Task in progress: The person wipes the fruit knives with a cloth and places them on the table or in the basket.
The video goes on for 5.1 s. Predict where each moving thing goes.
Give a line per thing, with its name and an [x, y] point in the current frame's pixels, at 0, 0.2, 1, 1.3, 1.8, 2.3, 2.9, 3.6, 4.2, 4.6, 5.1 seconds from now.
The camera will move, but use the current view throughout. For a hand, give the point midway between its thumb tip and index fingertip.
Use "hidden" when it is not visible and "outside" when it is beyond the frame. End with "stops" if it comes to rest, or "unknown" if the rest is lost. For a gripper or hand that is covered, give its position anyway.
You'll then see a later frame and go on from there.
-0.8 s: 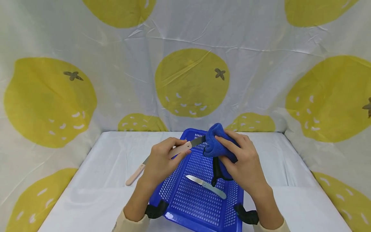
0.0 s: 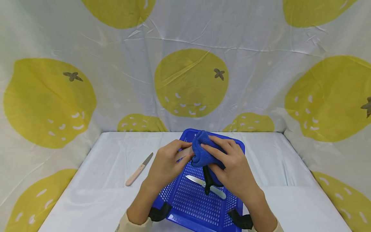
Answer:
blue cloth with black trim: [206, 156] [208, 155] [227, 145] [221, 149] [207, 157] [206, 157] [221, 150] [224, 149] [220, 151] [212, 157] [204, 160]
right hand: [201, 155] [204, 153] [224, 144] [217, 147] [203, 155] [201, 155] [217, 147] [222, 147] [218, 150] [208, 155] [200, 158]

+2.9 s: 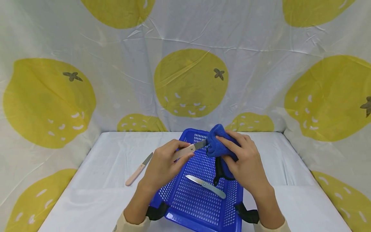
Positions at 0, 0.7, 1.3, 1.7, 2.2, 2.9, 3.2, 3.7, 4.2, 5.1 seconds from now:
blue cloth with black trim: [220, 150] [224, 149] [220, 151] [212, 157] [204, 160] [215, 152] [222, 146] [225, 145] [205, 159] [216, 152]
right hand: [217, 147] [221, 147] [217, 150] [208, 155] [200, 158] [211, 149] [220, 144] [221, 144] [202, 158] [213, 149]

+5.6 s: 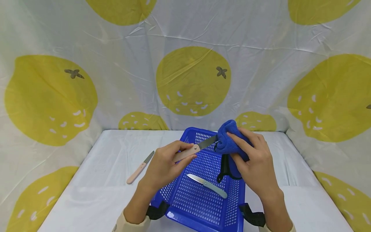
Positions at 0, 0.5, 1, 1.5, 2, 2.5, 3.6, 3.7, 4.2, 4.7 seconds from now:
blue cloth with black trim: [230, 146] [212, 158] [210, 157] [224, 149] [239, 142] [218, 153] [226, 149] [231, 146] [240, 143] [240, 143]
right hand: [227, 144] [208, 156] [206, 155] [221, 146] [235, 139] [215, 151] [223, 146] [228, 144] [237, 140] [237, 140]

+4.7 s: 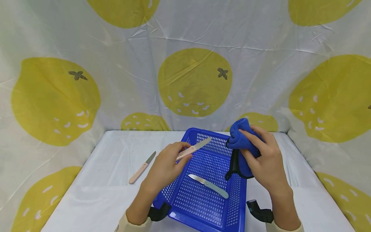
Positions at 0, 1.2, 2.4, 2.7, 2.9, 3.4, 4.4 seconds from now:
blue cloth with black trim: [241, 144] [241, 145] [240, 158] [241, 158] [242, 159] [240, 158] [224, 157]
pink-handled fruit knife: [192, 149] [202, 186] stops
pink-handled fruit knife: [143, 168] [143, 168] [144, 167] [142, 166] [142, 161] [152, 151] [188, 148]
left hand: [187, 152] [156, 149] [139, 170] [137, 169] [136, 164] [149, 150] [176, 151]
right hand: [238, 141] [237, 141] [235, 154] [237, 155] [238, 156] [235, 155] [218, 154]

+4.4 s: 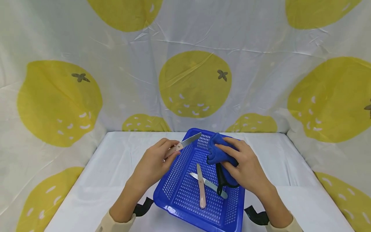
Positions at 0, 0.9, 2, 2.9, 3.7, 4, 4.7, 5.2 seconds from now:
blue cloth with black trim: [221, 157] [208, 155] [223, 144] [208, 154] [219, 147] [224, 146] [209, 153] [212, 151]
pink-handled fruit knife: [180, 146] [189, 149] [189, 144] [190, 146] [191, 144] [188, 144] [191, 144] [194, 144]
left hand: [175, 150] [189, 150] [183, 149] [189, 147] [185, 148] [183, 148] [190, 146] [189, 147]
right hand: [215, 154] [201, 154] [219, 142] [201, 151] [214, 144] [219, 143] [204, 149] [206, 147]

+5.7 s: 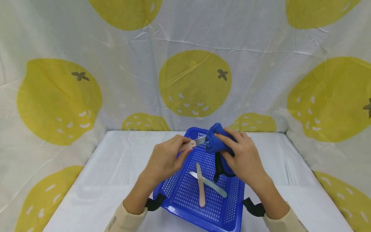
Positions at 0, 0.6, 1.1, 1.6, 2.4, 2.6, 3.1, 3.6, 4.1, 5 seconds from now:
blue cloth with black trim: [219, 146] [229, 141] [212, 151] [210, 151] [228, 144] [228, 145] [226, 146] [222, 148] [208, 154] [212, 152]
right hand: [215, 143] [225, 138] [206, 148] [206, 147] [224, 142] [225, 143] [223, 144] [218, 146] [204, 152] [208, 148]

